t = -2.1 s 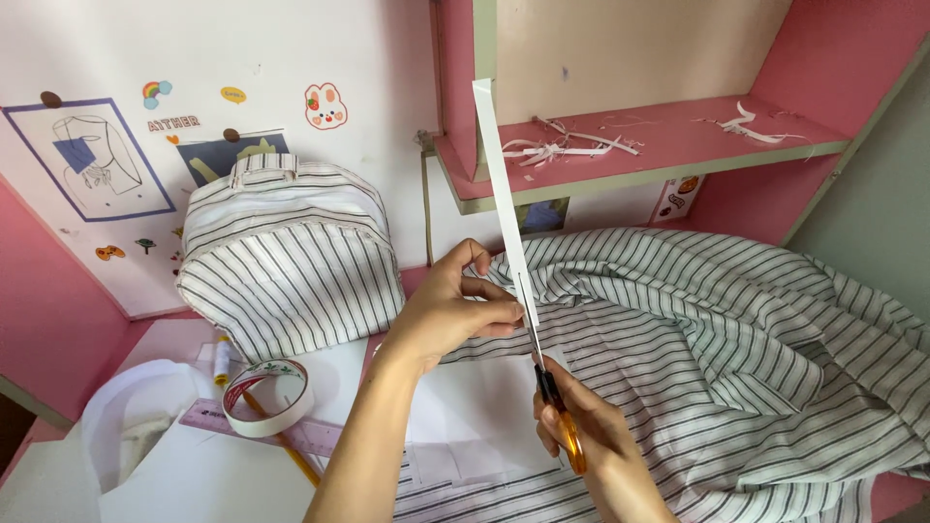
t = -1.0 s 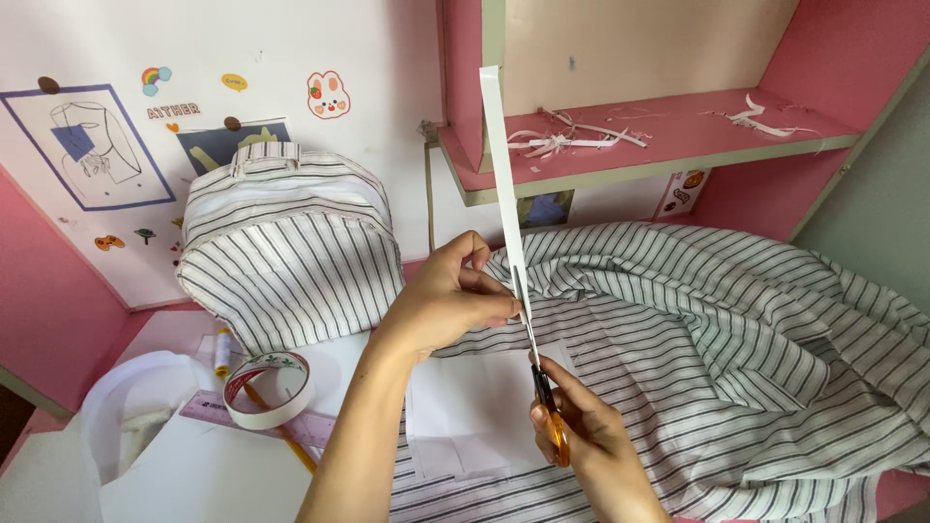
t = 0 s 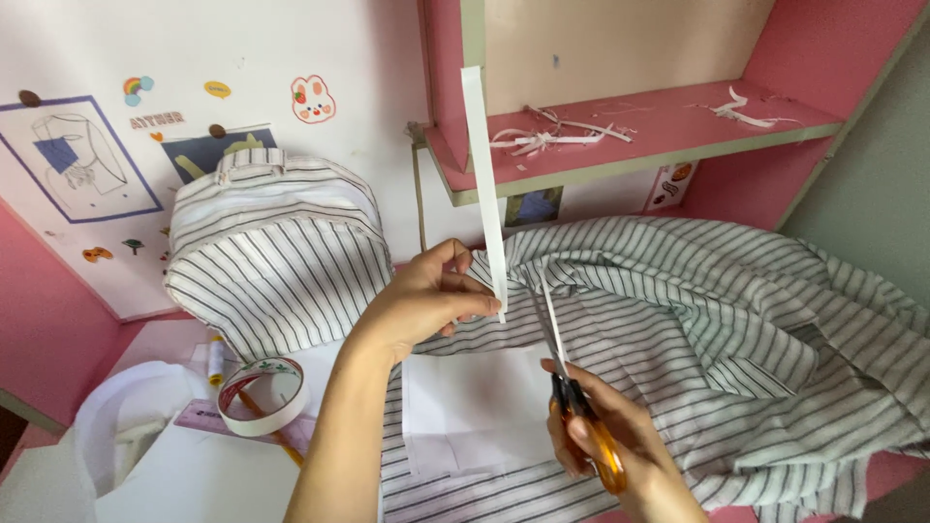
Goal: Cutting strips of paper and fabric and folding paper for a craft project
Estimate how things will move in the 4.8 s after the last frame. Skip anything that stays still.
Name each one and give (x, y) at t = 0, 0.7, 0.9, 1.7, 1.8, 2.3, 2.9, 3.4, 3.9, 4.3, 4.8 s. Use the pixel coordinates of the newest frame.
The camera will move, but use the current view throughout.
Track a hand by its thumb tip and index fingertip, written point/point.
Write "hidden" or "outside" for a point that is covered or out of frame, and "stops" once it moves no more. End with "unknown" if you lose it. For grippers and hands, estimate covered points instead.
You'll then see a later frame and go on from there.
orange-handled scissors: (567, 389) (553, 399) (549, 390) (513, 346) (509, 344) (508, 342) (507, 347) (510, 352) (504, 289) (499, 276) (500, 278)
right hand: (576, 424)/(541, 365) (555, 427)/(535, 413) (551, 420)/(524, 398) (503, 367)/(484, 346) (502, 365)/(483, 346) (497, 358)/(480, 334) (492, 365)/(489, 326) (503, 373)/(484, 358) (490, 311)/(483, 308) (487, 293)/(478, 291) (487, 295)/(478, 291)

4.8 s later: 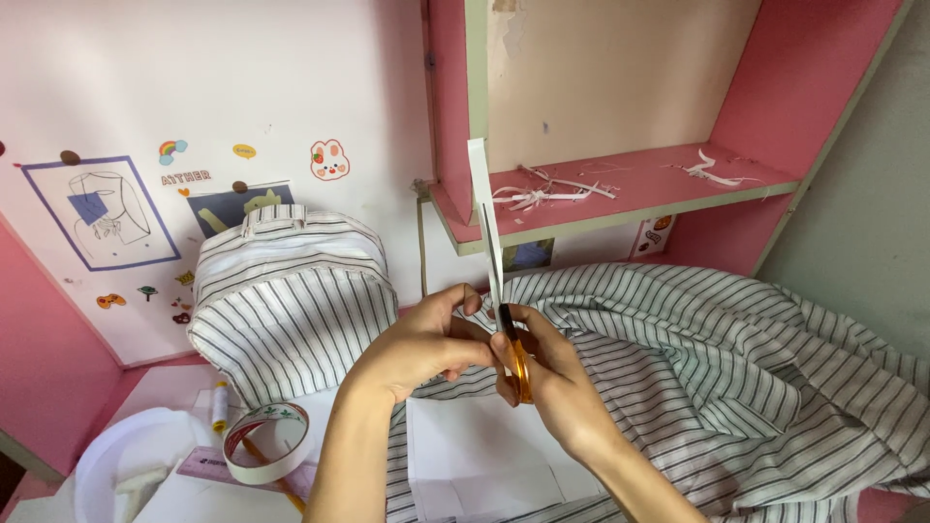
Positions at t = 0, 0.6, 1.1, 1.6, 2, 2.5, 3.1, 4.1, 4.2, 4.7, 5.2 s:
orange-handled scissors: (504, 318) (508, 317) (513, 314) (515, 319) (511, 284) (507, 265) (504, 250) (502, 257) (508, 248) (517, 275) (514, 300)
white tape strip: (490, 251) (490, 254) (495, 254) (493, 258) (492, 261) (493, 258) (494, 256) (494, 257) (497, 256) (509, 273) (496, 244)
left hand: (493, 358)/(474, 323) (496, 357)/(474, 320) (492, 358)/(469, 321) (491, 361)/(472, 322) (505, 361)/(482, 318) (508, 357)/(480, 317) (511, 355)/(484, 318) (512, 356)/(500, 314) (513, 357)/(484, 316) (519, 373)/(514, 313) (469, 314)/(474, 324)
right hand: (494, 334)/(485, 331) (498, 336)/(493, 320) (503, 332)/(502, 335) (509, 336)/(499, 339) (504, 299)/(488, 300) (498, 277)/(479, 279) (494, 261)/(489, 277) (489, 270)/(493, 282) (502, 260)/(497, 276) (512, 287)/(501, 299) (498, 324)/(493, 286)

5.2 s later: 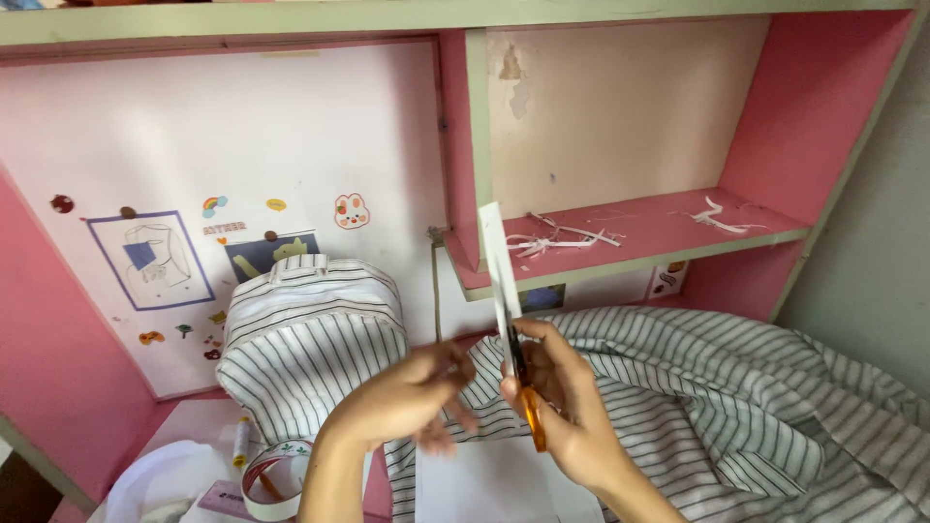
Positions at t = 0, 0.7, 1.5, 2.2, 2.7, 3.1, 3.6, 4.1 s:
orange-handled scissors: (516, 356) (481, 411) (484, 425) (495, 411) (494, 406) (490, 409) (486, 408) (499, 381)
white tape strip: (500, 302) (451, 371) (447, 364) (481, 381) (485, 383) (480, 383) (474, 386) (420, 368)
white tape strip: hidden hidden hidden hidden hidden hidden (466, 329) (491, 324)
left hand: (475, 366)/(481, 375) (415, 307)/(418, 311) (415, 295)/(421, 303) (468, 320)/(473, 326) (471, 325)/(478, 328) (466, 321)/(474, 331) (467, 324)/(473, 330) (438, 324)/(417, 321)
right hand: (500, 380)/(497, 341) (473, 441)/(471, 400) (488, 446)/(465, 415) (501, 429)/(479, 393) (493, 426)/(482, 385) (489, 426)/(477, 383) (484, 425)/(480, 388) (494, 402)/(499, 362)

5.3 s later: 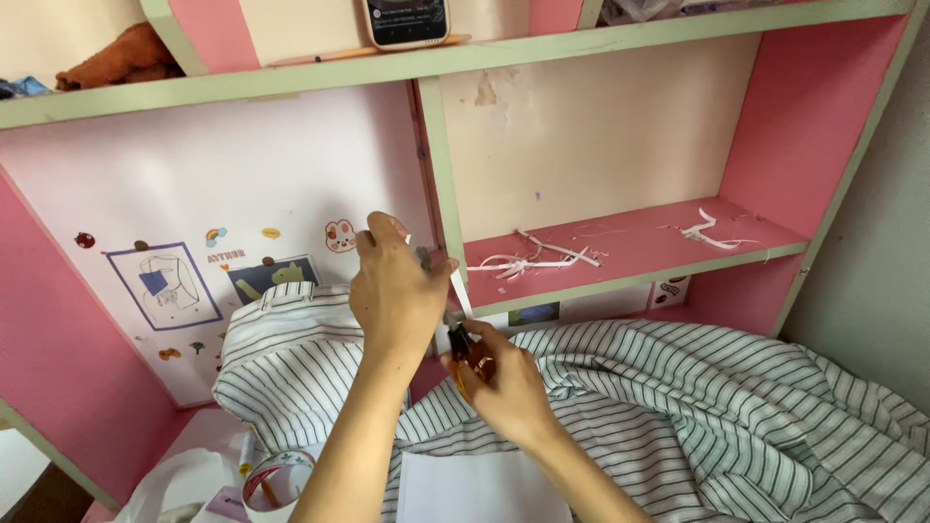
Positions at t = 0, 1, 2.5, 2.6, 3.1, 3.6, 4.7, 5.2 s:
orange-handled scissors: (458, 337) (612, 433) stops
white tape strip: (408, 241) (467, 448) outside outside outside outside stops
white tape strip: (461, 291) (478, 357) (478, 357) (478, 357) (478, 357) (478, 357) hidden hidden
left hand: (452, 258)/(401, 237) (447, 393)/(451, 400) outside outside outside/(382, 500) outside/(381, 480) outside/(378, 461) outside/(383, 461)
right hand: (447, 360)/(454, 328) (519, 478)/(498, 460) outside outside outside outside outside outside/(563, 520)

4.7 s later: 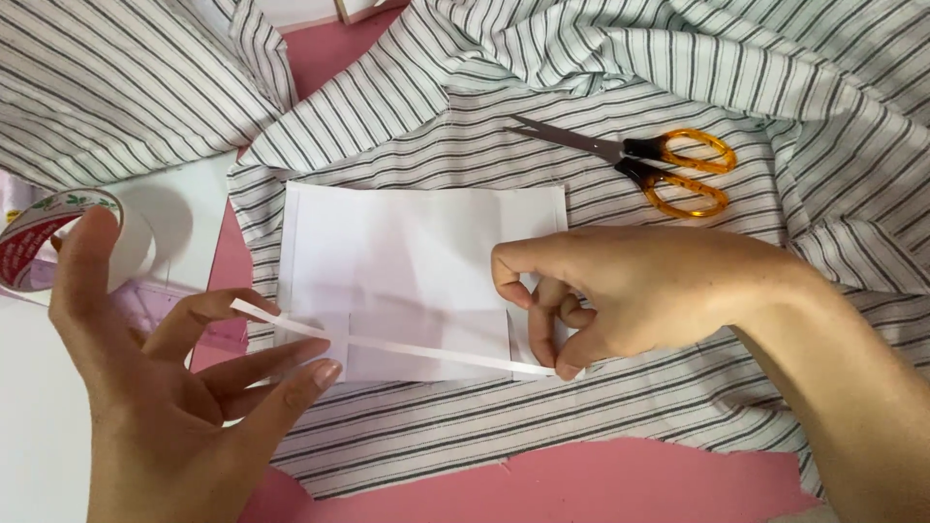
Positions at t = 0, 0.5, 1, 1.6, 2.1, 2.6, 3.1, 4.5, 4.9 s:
white tape strip: (407, 349) (408, 349) (409, 347) (382, 351) (386, 358) (390, 358) (397, 368) (381, 379) (370, 379)
left hand: (322, 377)/(109, 220) (322, 370)/(122, 219) (318, 371)/(130, 221) (268, 352)/(90, 224) (269, 338)/(145, 238) (275, 340)/(161, 236) (276, 368)/(197, 260) (274, 367)/(208, 260) (271, 364)/(197, 255)
right hand: (570, 368)/(561, 318) (572, 359)/(563, 310) (577, 361)/(551, 327) (568, 374)/(533, 357) (539, 387)/(501, 376) (517, 380)/(505, 383) (502, 359)/(494, 378) (457, 381)/(503, 353) (432, 376)/(464, 319)

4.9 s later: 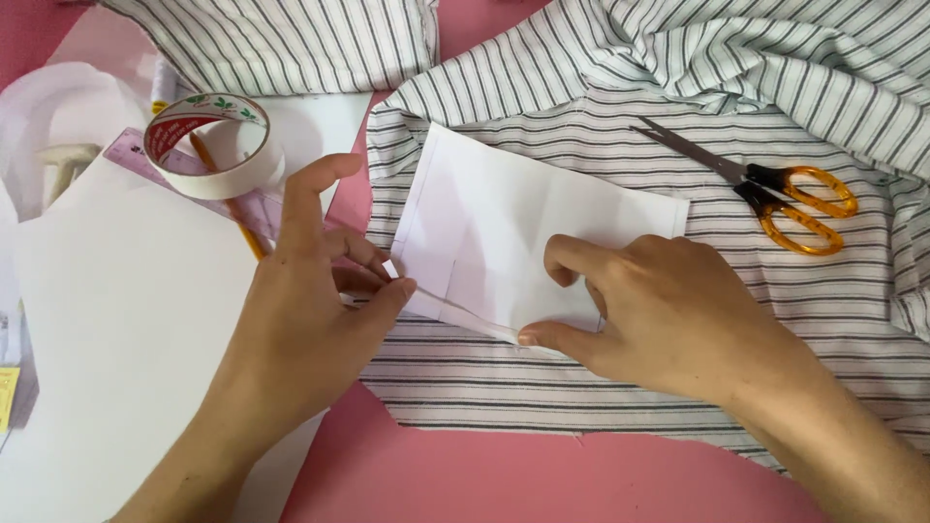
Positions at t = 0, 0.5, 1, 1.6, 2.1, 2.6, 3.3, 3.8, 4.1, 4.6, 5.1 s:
white tape strip: (482, 324) (475, 332) (484, 333) (491, 337) (489, 341) (490, 339) (495, 342) (492, 340) (491, 341) (493, 342) (587, 389)
folded white paper: (535, 247) (524, 256) (526, 260) (529, 259) (529, 257) (530, 257) (531, 256) (529, 258) (528, 258) (535, 261) (602, 284)
left hand: (406, 286)/(364, 173) (392, 294)/(353, 170) (389, 299)/(352, 167) (388, 298)/(353, 166) (377, 299)/(347, 165) (383, 301)/(339, 159) (365, 295)/(336, 173) (348, 282)/(319, 188) (365, 296)/(327, 199) (346, 296)/(353, 209) (419, 385)/(448, 290)
right hand: (532, 337)/(570, 292) (501, 346)/(515, 293) (452, 330)/(510, 282) (440, 323)/(431, 286) (416, 308)/(435, 270) (426, 302)/(435, 271) (432, 306)/(437, 272) (427, 304)/(437, 270) (425, 305)/(436, 272) (436, 321)/(442, 270) (827, 215)/(804, 152)

